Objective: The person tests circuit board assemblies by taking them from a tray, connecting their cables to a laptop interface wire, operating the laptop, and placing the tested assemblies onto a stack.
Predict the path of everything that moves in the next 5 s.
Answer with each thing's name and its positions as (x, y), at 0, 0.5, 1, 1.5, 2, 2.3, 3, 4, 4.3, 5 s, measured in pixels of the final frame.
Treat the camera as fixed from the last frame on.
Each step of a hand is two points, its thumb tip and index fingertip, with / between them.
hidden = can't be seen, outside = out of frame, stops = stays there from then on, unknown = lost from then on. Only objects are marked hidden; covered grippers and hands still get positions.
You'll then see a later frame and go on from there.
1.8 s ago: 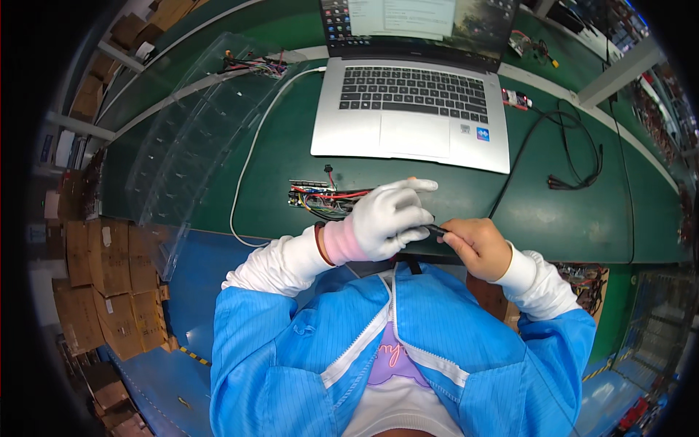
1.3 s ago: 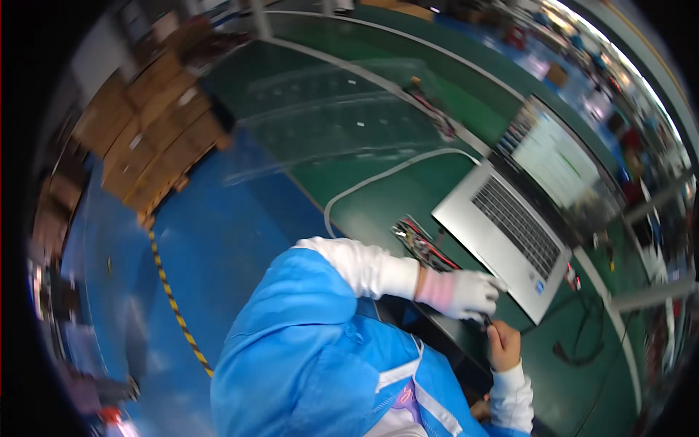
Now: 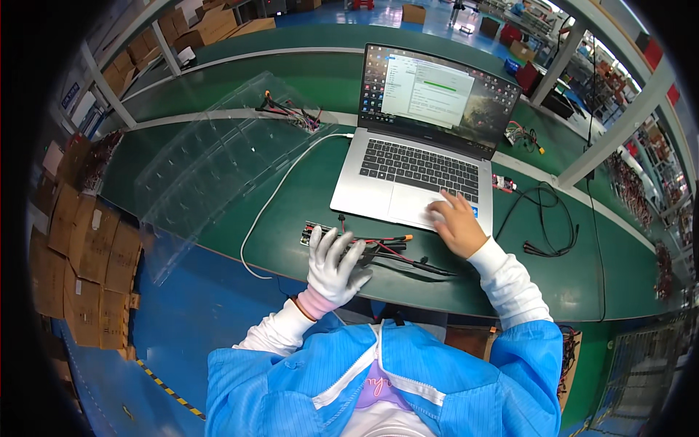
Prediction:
left hand: (370, 272)/(361, 243) (381, 284)/(370, 249) (375, 305)/(362, 277) (316, 306)/(295, 286) (309, 305)/(291, 288) (318, 295)/(302, 278) (312, 239)/(300, 224) stops
right hand: (438, 221)/(435, 209) (430, 259)/(430, 258) (388, 293)/(396, 283) (344, 322)/(350, 310) (327, 325)/(335, 313) (344, 315)/(354, 303) (406, 296)/(407, 294) (438, 217)/(434, 204) (468, 216)/(464, 212) (493, 221)/(484, 225)

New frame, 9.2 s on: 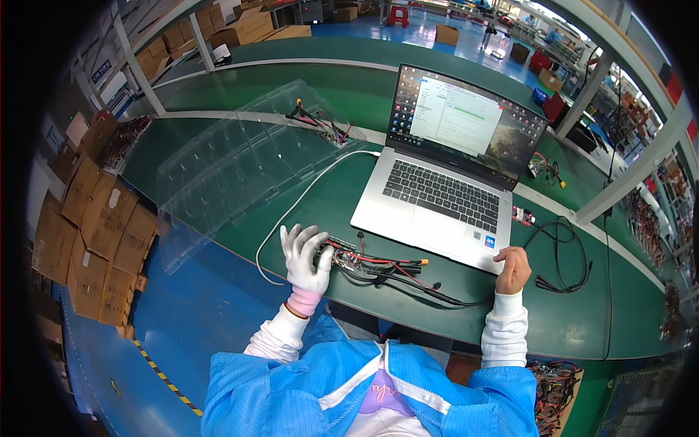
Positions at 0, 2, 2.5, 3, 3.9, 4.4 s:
right hand: (512, 252)/(499, 259) (508, 252)/(498, 260) (508, 252)/(498, 259) (509, 253)/(497, 259) (502, 225)/(500, 216) (476, 243)/(468, 226)

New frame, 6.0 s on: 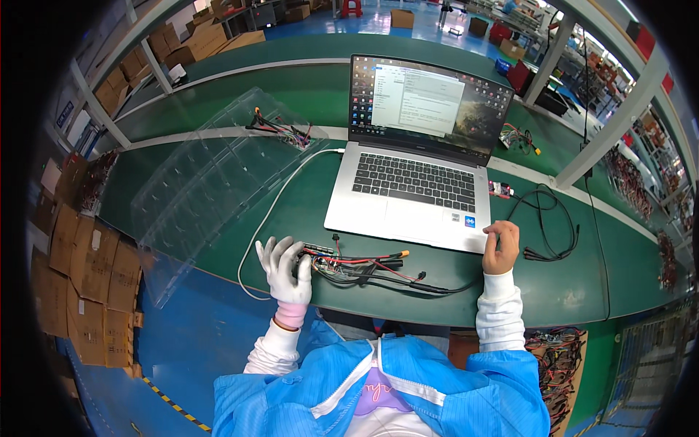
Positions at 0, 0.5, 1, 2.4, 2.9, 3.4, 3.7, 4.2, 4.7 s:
right hand: (492, 234)/(488, 231) (491, 233)/(487, 232) (491, 233)/(487, 233) (489, 233)/(485, 235) (489, 233)/(485, 236) (489, 232)/(485, 232) (516, 290)/(528, 277) unknown

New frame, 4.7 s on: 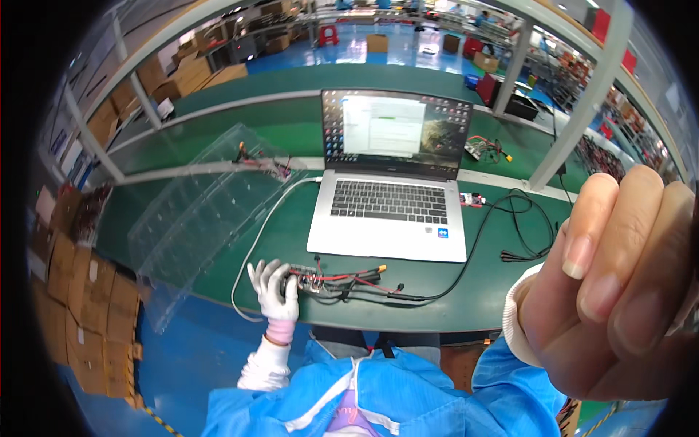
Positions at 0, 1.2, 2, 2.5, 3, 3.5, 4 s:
right hand: (628, 420)/(695, 215) outside (472, 260)/(469, 249) (455, 297)/(457, 298) (326, 415)/(316, 425) outside (422, 312)/(432, 289)

